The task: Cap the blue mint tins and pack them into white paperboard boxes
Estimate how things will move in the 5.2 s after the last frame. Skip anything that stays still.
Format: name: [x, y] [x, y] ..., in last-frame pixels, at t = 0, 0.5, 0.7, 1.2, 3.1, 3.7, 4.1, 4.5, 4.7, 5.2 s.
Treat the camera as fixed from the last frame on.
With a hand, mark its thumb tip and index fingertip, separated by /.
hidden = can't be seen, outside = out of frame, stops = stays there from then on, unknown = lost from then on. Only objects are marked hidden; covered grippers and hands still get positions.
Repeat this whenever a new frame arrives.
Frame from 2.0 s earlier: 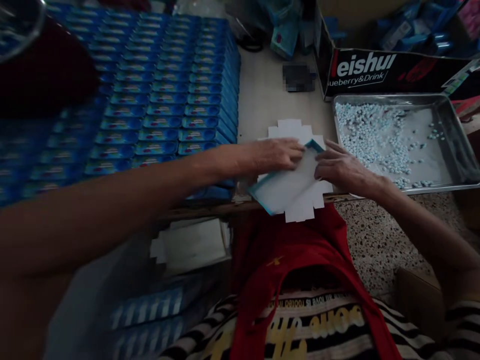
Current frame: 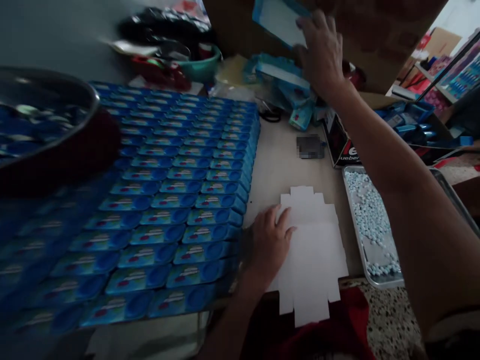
white and blue paperboard box: [283, 20] [323, 62] [323, 62] [323, 62] hidden hidden hidden hidden hidden hidden
white and blue paperboard box: [309, 255] [312, 260] [323, 266] [329, 306] [308, 278] [315, 251] [302, 280] [315, 297] [316, 295] [319, 292]
left hand: [291, 226]/[291, 210] [294, 213]/[291, 195] [287, 202]/[285, 204] unknown
right hand: [300, 31]/[301, 31] [320, 219]/[319, 194] [325, 215]/[330, 190] [347, 234]/[339, 219] [287, 226]/[283, 223] [355, 277]/[362, 266] [309, 231]/[308, 221] [328, 262]/[314, 248] [330, 259]/[317, 249] [327, 248]/[316, 245]

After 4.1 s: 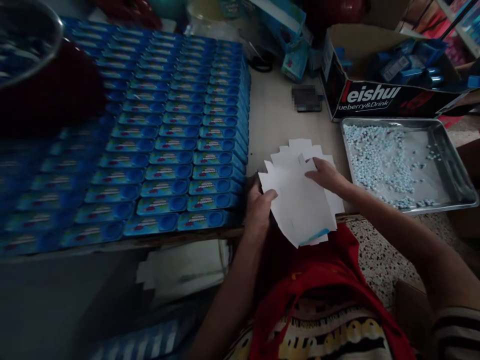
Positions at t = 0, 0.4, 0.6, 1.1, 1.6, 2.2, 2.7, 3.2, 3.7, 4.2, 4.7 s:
white and blue paperboard box: [300, 200] [310, 224] [310, 223] [311, 223] [311, 223] [310, 228] [309, 226] [303, 197] [293, 184] [289, 191] [300, 191]
left hand: [280, 193]/[278, 176] [297, 199]/[297, 185] [300, 201]/[298, 190] [302, 196]/[286, 180] [298, 185]/[300, 183] [288, 201]/[302, 194] [277, 203]/[277, 190] [293, 208]/[295, 210] [293, 196]/[289, 207] [300, 210]/[293, 205] [288, 209]/[295, 211]
right hand: [306, 176]/[305, 170] [323, 200]/[311, 191] [325, 197]/[314, 191] [322, 188]/[313, 188] [317, 193]/[314, 180] [305, 188]/[308, 188] [297, 190]/[298, 193] [270, 175]/[271, 181] [318, 201]/[308, 190] [309, 203]/[310, 203] [310, 218]/[308, 208]

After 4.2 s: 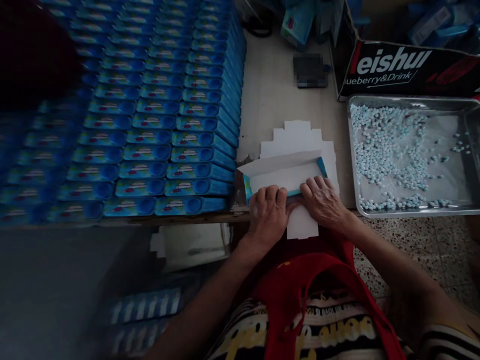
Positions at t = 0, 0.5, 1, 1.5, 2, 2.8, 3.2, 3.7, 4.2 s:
white and blue paperboard box: [285, 179] [296, 180] [291, 175] [291, 174] [290, 177] outside outside stops
white and blue paperboard box: [297, 140] [297, 140] [297, 140] [297, 140] [297, 140] [297, 140] [297, 181] [302, 184] [306, 208]
left hand: [293, 201]/[286, 196] [279, 199]/[288, 202] [292, 163]/[303, 164] [286, 176]/[282, 179] [287, 193]/[278, 191] [274, 163]/[278, 159] [289, 154]/[280, 127] [281, 127]/[271, 125] unknown
right hand: [302, 195]/[304, 194] [301, 211]/[301, 200] [313, 182]/[310, 185] [302, 191]/[300, 187] [294, 192]/[303, 188] outside [311, 146]/[315, 124] [328, 147]/[333, 126] [333, 163]/[334, 158]

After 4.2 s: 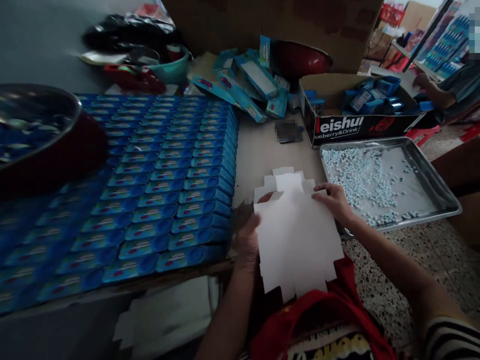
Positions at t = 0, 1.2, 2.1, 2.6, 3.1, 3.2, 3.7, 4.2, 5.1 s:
white and blue paperboard box: [297, 238] [298, 225] [292, 216] [293, 201] [291, 220] [292, 241] [291, 244] [289, 247] [284, 221]
right hand: [314, 196]/[315, 192] [289, 189]/[294, 192] unknown

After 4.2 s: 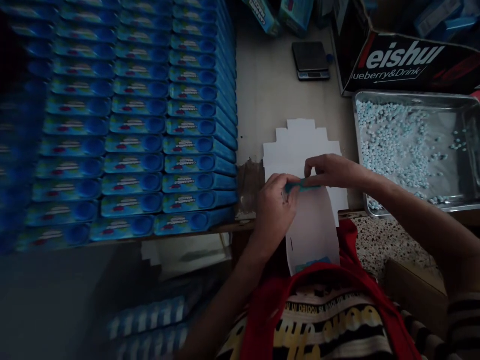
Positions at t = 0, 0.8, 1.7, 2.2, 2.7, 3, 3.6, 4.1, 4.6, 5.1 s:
white and blue paperboard box: [312, 225] [309, 194] [301, 178] [300, 180] [313, 195] [306, 180] [298, 177] [303, 181] outside outside
white and blue paperboard box: [296, 148] [296, 148] [296, 148] [296, 148] [296, 148] [296, 148] [296, 148] [296, 148] [296, 148] [313, 190]
left hand: [293, 187]/[297, 182] [282, 209]/[293, 208] [305, 205]/[299, 197] [295, 197]/[292, 198] [308, 167]/[309, 176] [296, 188]/[297, 182] [294, 197]/[289, 192] [286, 190]/[285, 191] [291, 151]/[282, 124] [286, 142]/[288, 136]
right hand: [305, 181]/[309, 181] [267, 155]/[273, 167] [318, 196]/[316, 194] [303, 196]/[313, 191] [340, 190]/[331, 194] [316, 185]/[303, 181] [306, 196]/[312, 193] [328, 199]/[317, 197] outside [323, 155]/[333, 120]

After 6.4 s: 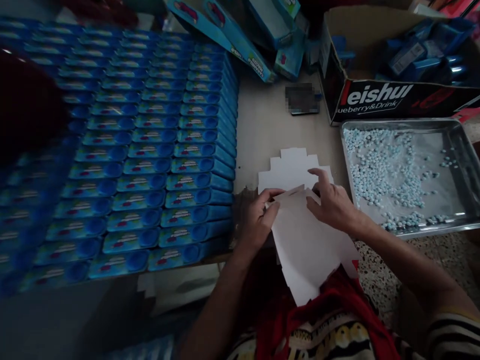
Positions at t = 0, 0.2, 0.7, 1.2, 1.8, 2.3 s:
white and blue paperboard box: [311, 240] [310, 235] [304, 230] [306, 226] [306, 235] [299, 244]
left hand: [284, 200]/[283, 192] [286, 199]/[290, 195] [287, 177]/[292, 180] [287, 181]/[289, 176] [285, 198]/[281, 182] [280, 226]/[266, 204]
right hand: [311, 196]/[308, 176] [318, 193]/[307, 182] [320, 188]/[310, 179] [314, 188]/[304, 172] [289, 190]/[290, 186] [288, 190]/[288, 189]

